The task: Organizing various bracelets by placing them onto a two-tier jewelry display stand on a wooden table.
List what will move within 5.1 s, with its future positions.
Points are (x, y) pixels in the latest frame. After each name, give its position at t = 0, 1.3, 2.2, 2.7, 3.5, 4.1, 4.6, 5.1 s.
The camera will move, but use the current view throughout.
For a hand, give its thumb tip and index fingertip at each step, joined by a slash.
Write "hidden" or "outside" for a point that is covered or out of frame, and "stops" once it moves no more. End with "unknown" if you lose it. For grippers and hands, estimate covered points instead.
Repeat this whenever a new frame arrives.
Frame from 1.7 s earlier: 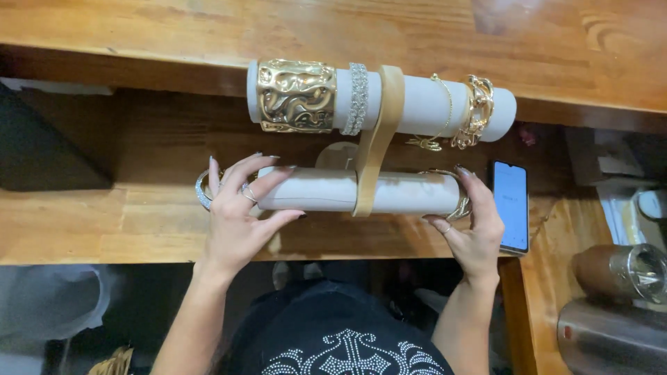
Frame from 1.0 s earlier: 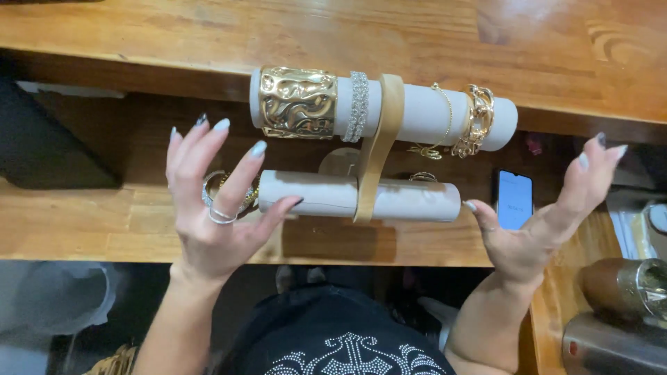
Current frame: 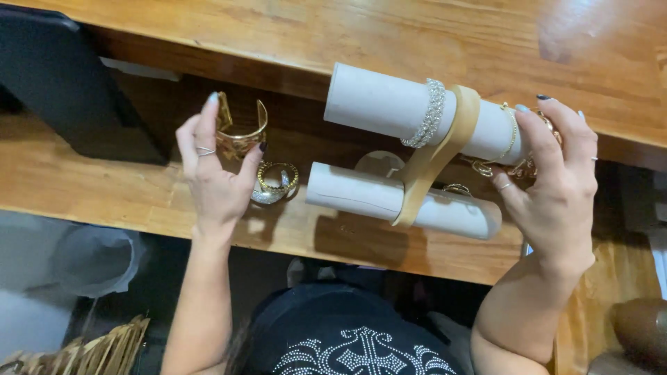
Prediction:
wide embossed gold cuff: (241, 130) (214, 150) stops
silver rhinestone band bracelet: (430, 114) (430, 114) (430, 114) (430, 114) (412, 121) (373, 128) (270, 96) (271, 162)
thin gold bangle with bow: (509, 141) (509, 141) (509, 141) (509, 141) (480, 150) (490, 147) (500, 152) (543, 159)
chunky gold chain bracelet: (540, 144) (541, 165) (532, 194) (474, 188) stops
left hand: (255, 144)/(214, 105) (342, 111)/(362, 80) (330, 111)/(349, 78) (379, 158)/(384, 82) (398, 132)/(413, 98) (363, 101)/(380, 82) (285, 107)/(270, 58) (286, 179)/(260, 142)
right hand: (497, 157)/(521, 113) (497, 169)/(539, 127) (512, 204)/(556, 174) (489, 206)/(501, 195) (445, 158)/(484, 107) (458, 159)/(490, 109) (466, 167)/(503, 111) (498, 180)/(554, 126)

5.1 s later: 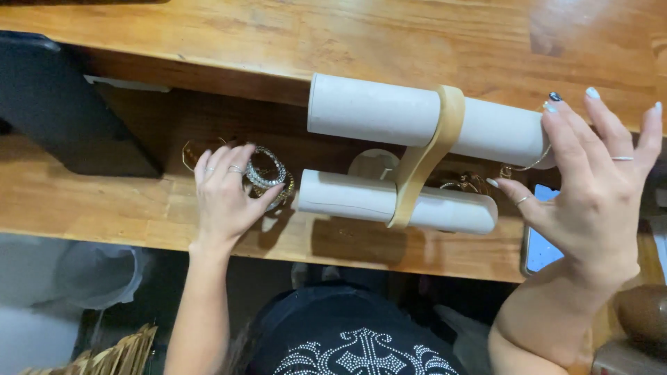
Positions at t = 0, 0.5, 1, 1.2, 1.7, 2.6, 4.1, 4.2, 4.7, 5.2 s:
silver rhinestone band bracelet: (265, 168) (274, 177) (271, 172) (269, 172) (288, 193) (301, 184) (352, 193) stops
thin gold bangle with bow: (536, 151) (581, 176) (509, 217) (502, 212) (478, 213) (462, 215) (454, 212) (448, 211) stops
left hand: (282, 183)/(253, 147) (284, 191)/(259, 166) (281, 188)/(253, 156) (275, 188)/(246, 154) (276, 203)/(280, 169) (306, 214)/(293, 154) (341, 227)/(356, 150) (342, 233)/(347, 144) (265, 204)/(261, 184) (288, 217)/(287, 200)
right hand: (494, 174)/(547, 117) (546, 200)/(620, 151) (487, 243)/(524, 196) (474, 243)/(504, 190) (447, 245)/(475, 189) (444, 237)/(462, 197) (439, 245)/(471, 191) (466, 251)/(504, 187) (455, 234)/(463, 238) (524, 211)/(516, 210)

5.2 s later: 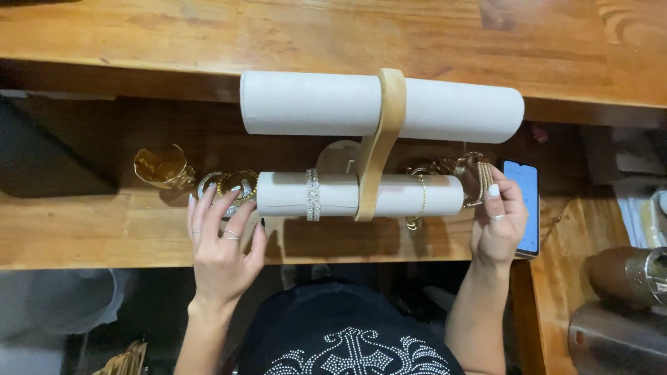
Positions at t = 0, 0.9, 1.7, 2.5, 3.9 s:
gold rhinestone bracelet: (240, 184) (240, 184) (240, 184) (240, 184) (223, 122)
gold knot bracelet: (477, 179) (458, 190) (440, 188) (443, 182) (447, 195)
left hand: (257, 220)/(254, 203) (423, 198)/(439, 179) (416, 198)/(428, 179) (347, 254)/(354, 232) (229, 146)/(207, 141)
right hand: (493, 190)/(487, 189) (438, 209)/(460, 162) (427, 207)/(437, 154) (409, 212)/(411, 170) (488, 197)/(537, 153)

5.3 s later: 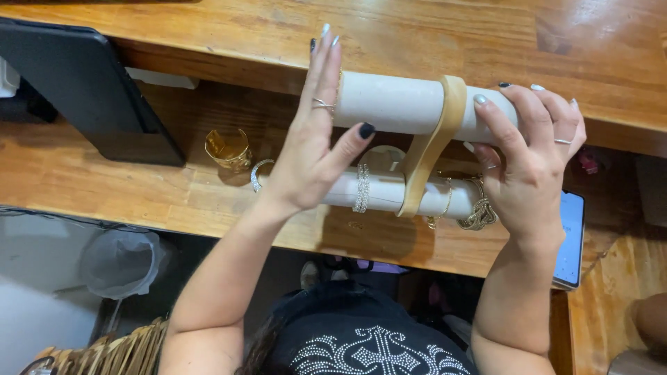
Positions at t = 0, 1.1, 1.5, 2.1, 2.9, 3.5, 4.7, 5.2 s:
wide embossed gold cuff: (228, 151) (228, 151) (228, 151) (228, 151) (228, 151) (228, 151) (228, 151) (217, 141)
chunky gold chain bracelet: hidden hidden (499, 178) (512, 191) (569, 122) (551, 135) (520, 127) (517, 128)
gold rhinestone bracelet: (339, 96) (415, 130) (420, 106) stops
left hand: (368, 129)/(338, 42) (404, 125)/(465, 65) (367, 153)/(341, 64) (328, 208)/(315, 150) (326, 203)/(323, 161) (320, 206)/(319, 164) (266, 159)/(242, 124) (227, 140)/(187, 112)
right hand: (480, 130)/(482, 107) (478, 131)/(479, 101) (578, 176)/(616, 144) (505, 212)/(504, 196) (509, 151)/(589, 100) (498, 172)/(587, 112) (480, 187)/(527, 111) (472, 169)/(515, 119)

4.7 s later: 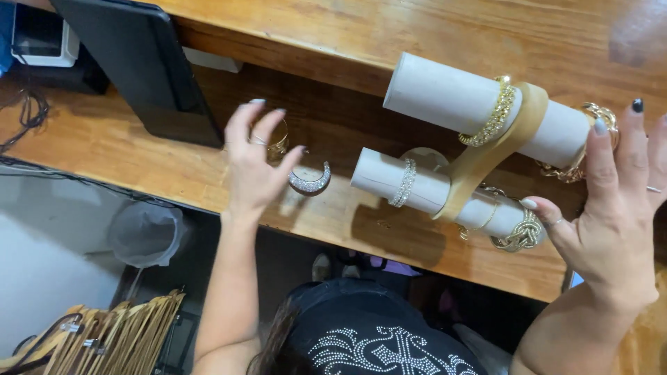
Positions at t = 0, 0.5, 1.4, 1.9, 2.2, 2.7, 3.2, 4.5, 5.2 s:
wide embossed gold cuff: (273, 142) (257, 127) (435, 111) (443, 106) stops
chunky gold chain bracelet: (584, 143) (579, 144) (576, 142) (568, 135) (573, 139) stops
rounded silver pavé cuff: (308, 182) (308, 182) (308, 182) (308, 182) (308, 182) (308, 182) (297, 162) (383, 182) (379, 187)
left hand: (301, 151)/(283, 113) (264, 127)/(229, 96) (424, 123)/(408, 74) (443, 122)/(429, 66) (408, 145)/(395, 58) (314, 198)/(276, 142) (303, 169)/(275, 143) (367, 188)/(356, 145) (349, 179)/(347, 156)
right hand: (528, 202)/(594, 127) (520, 181)/(577, 134) (530, 167)/(573, 136) (523, 169)/(567, 129) (544, 207)/(646, 152) (491, 253)/(563, 202) (476, 238)/(508, 203) (547, 256)/(599, 209) (565, 227)/(558, 229)

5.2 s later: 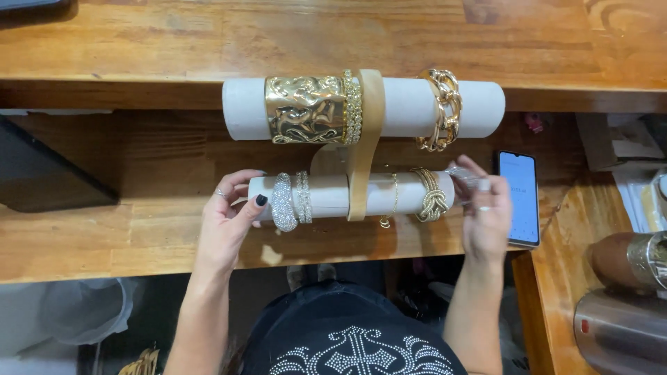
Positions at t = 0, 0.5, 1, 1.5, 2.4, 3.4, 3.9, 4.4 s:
wide embossed gold cuff: (304, 109) (304, 109) (304, 109) (304, 109) (304, 109) (304, 109) (304, 109) (274, 107)
chunky gold chain bracelet: (444, 109) (444, 109) (444, 109) (444, 109) (524, 119) (441, 163) hidden hidden
gold knot bracelet: (431, 196) (431, 196) (404, 193) stops
slim silver rhinestone bracelet: (466, 177) (445, 190) (422, 189) (422, 191) (422, 191) (422, 191) (422, 191) hidden
left hand: (263, 194)/(256, 171) (260, 194)/(254, 172) (264, 193)/(257, 171) (264, 203)/(261, 173) (260, 205)/(257, 171) (260, 208)/(252, 169) (302, 170)/(263, 110) (272, 89)/(287, 77)
right hand: (478, 180)/(474, 184) (444, 202)/(463, 176) (455, 205)/(443, 155) (442, 184)/(545, 101) (485, 151)/(526, 85) (417, 204)/(436, 173) (431, 182)/(500, 123) (400, 129)/(396, 89)

